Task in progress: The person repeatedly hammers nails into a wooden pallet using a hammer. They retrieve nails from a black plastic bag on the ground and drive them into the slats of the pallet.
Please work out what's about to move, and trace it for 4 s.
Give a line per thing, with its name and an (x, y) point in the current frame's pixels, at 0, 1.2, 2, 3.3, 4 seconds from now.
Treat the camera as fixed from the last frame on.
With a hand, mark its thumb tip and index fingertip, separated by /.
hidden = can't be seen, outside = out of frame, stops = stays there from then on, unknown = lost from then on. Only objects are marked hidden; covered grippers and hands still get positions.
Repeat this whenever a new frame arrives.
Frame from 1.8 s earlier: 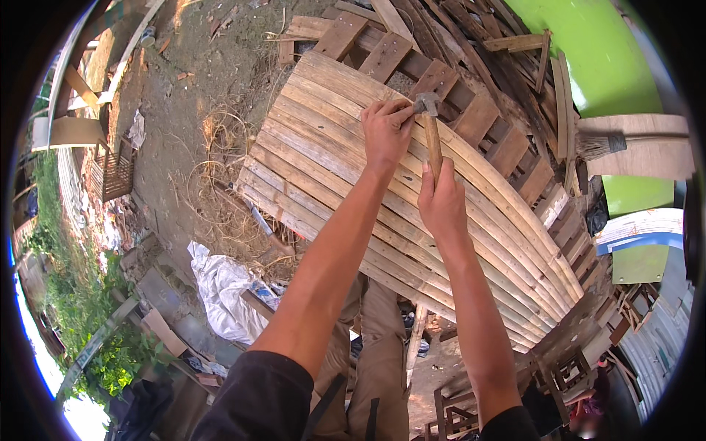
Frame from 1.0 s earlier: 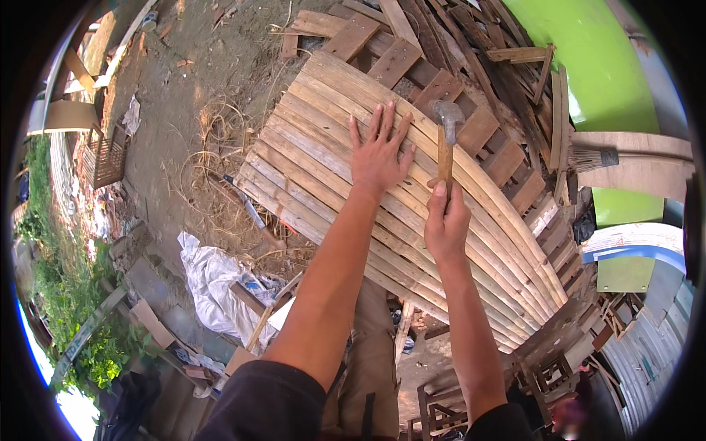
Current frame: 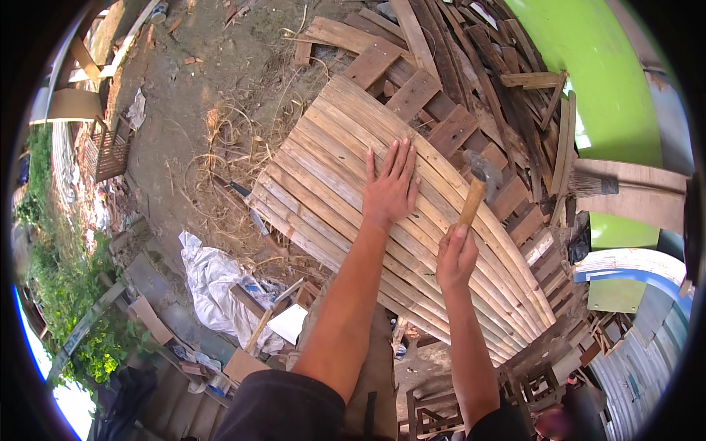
claw hammer with wooden handle: (472, 203) (440, 200) (458, 277) hidden hidden
left hand: (418, 178)/(414, 146) (405, 181)/(405, 145) (425, 239)/(433, 215) (375, 307)/(385, 312) (376, 303)/(388, 314)
right hand: (457, 226)/(443, 240) (431, 217)/(428, 226) (438, 308)/(452, 304) (373, 312)/(376, 317) (376, 314)/(379, 317)

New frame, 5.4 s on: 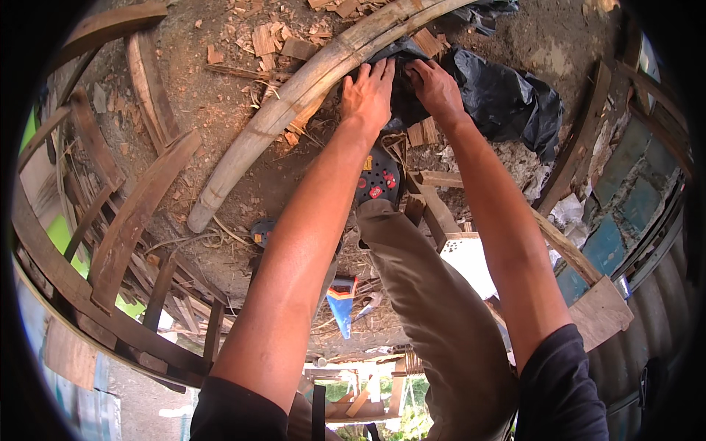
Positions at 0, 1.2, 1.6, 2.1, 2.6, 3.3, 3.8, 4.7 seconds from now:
claw hammer with wooden handle: hidden hidden hidden hidden (158, 371) (158, 371) (144, 344) (162, 357)
small metal nail: hidden hidden hidden hidden (324, 203) (198, 419) (220, 390) (215, 374)
left hand: (385, 104)/(389, 59) (379, 100)/(391, 61) (380, 102)/(391, 60) (388, 99)/(395, 60) (303, 191)/(316, 178) (201, 416)/(205, 409) (218, 393)/(217, 383) (214, 376)/(215, 372)
right hand: (413, 74)/(410, 63) (402, 72)/(413, 68) (411, 73)/(414, 66) (415, 68)/(422, 68) (323, 198)/(324, 188) (199, 429)/(185, 421) (162, 349)/(136, 336) (174, 360)/(169, 350)

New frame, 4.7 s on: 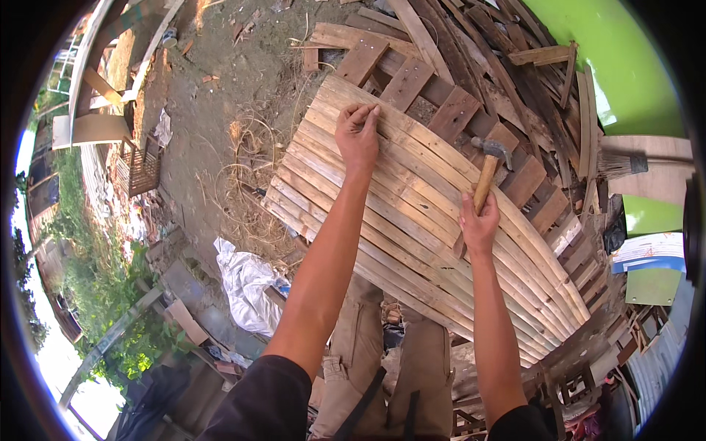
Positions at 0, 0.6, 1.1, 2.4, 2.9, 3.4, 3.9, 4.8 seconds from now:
claw hammer with wooden handle: (482, 191) (478, 189) (415, 146) (423, 129) (420, 140) (433, 142) (420, 134) (440, 144)
left hand: (378, 109)/(374, 106) (380, 108)/(375, 106) (382, 114)/(377, 108) (388, 112)/(383, 104) (384, 125)/(370, 97) unknown
right hand: (464, 194)/(471, 187) (464, 190)/(467, 187) (411, 162)/(421, 146) (419, 152)/(429, 137) (419, 157)/(426, 140) (419, 160)/(430, 143) (419, 156)/(426, 152) (434, 162)/(441, 163)

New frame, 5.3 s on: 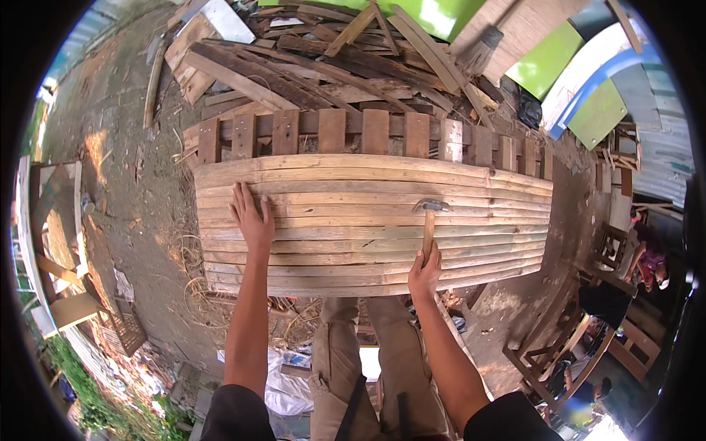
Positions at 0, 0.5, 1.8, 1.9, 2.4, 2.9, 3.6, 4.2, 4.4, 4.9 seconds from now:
claw hammer with wooden handle: (428, 236) (438, 244) (438, 244) (438, 244) (438, 244) (438, 244) (440, 216) (394, 130) (388, 127) (396, 129)
small metal nail: hidden hidden (417, 317) (424, 318) (465, 347) (458, 348) (388, 266) (368, 236) (369, 234) (327, 139)
left hand: (265, 197)/(245, 182) (451, 298)/(462, 287) (437, 341)/(442, 334) (436, 339)/(443, 333) (461, 351)/(465, 346) (448, 349)/(453, 345) (388, 269)/(388, 256) (364, 242)/(360, 235) (367, 244)/(363, 237) (326, 140)/(319, 132)
right hand: (420, 252)/(433, 240) (450, 293)/(460, 288) (420, 317)/(417, 317) (425, 319)/(420, 317) (466, 347)/(457, 344) (463, 356)/(456, 345) (432, 230)/(443, 226) (388, 152)/(400, 148) (384, 149)/(397, 146) (389, 150)/(400, 145)

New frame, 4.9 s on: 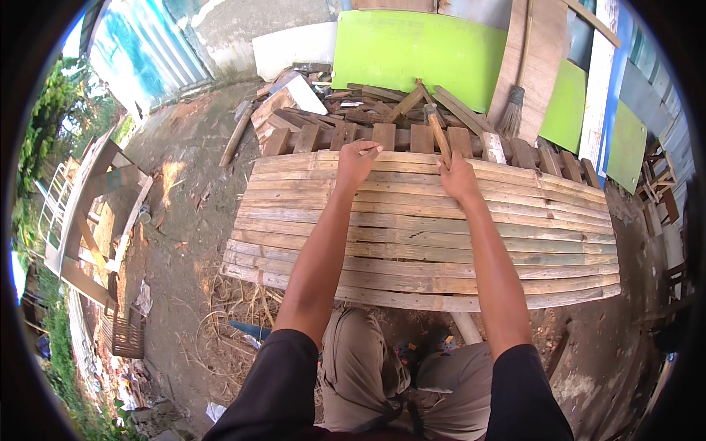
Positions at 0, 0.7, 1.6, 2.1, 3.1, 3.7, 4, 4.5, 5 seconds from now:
claw hammer with wooden handle: (441, 142) (449, 149) (410, 162) (408, 162) (408, 153) (405, 152) (415, 151) (424, 168) (415, 181)
left hand: (379, 147)/(374, 144) (383, 151)/(377, 149) (386, 154)/(383, 151) (384, 153)/(382, 149) (386, 155)/(379, 150) (386, 154)/(381, 150) (386, 156)/(380, 152) (353, 125)/(341, 122) (360, 145)/(343, 139)
right hand: (438, 163)/(448, 162) (442, 160)/(450, 161) (406, 171)/(416, 185) (405, 171)/(415, 187) (405, 166)/(416, 179) (404, 163)/(417, 179) (409, 161)/(420, 178) (423, 171)/(418, 188) (415, 197)/(413, 212)

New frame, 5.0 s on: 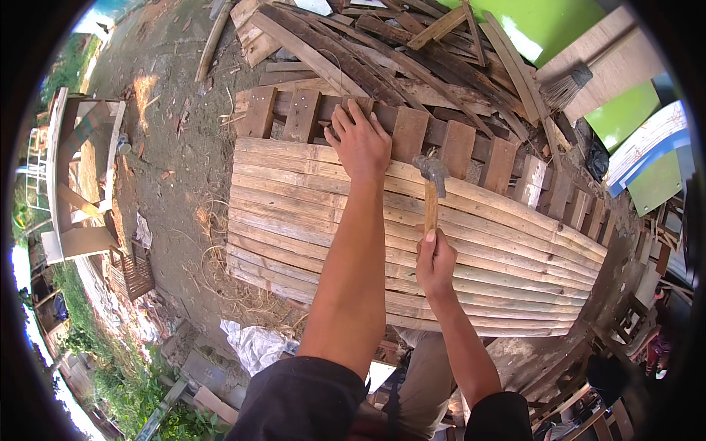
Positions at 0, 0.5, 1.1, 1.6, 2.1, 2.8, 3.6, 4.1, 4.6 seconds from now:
claw hammer with wooden handle: (431, 208) (427, 225) (429, 234) (445, 219) (478, 177) (472, 181) (447, 205) (432, 204) (423, 207)
left hand: (372, 116)/(349, 102) (373, 128)/(353, 110) (374, 131)/(354, 110) (373, 129)/(354, 109) (371, 129)/(352, 109) (375, 129)/(352, 108) (387, 162)/(386, 156) stops
right hand: (426, 232)/(420, 235) (423, 244)/(418, 260) (423, 254)/(425, 263) (442, 236)/(429, 250) (479, 183)/(464, 213) (474, 174)/(477, 207) (450, 210)/(443, 238) (428, 228)/(428, 238) (425, 235)/(429, 245)

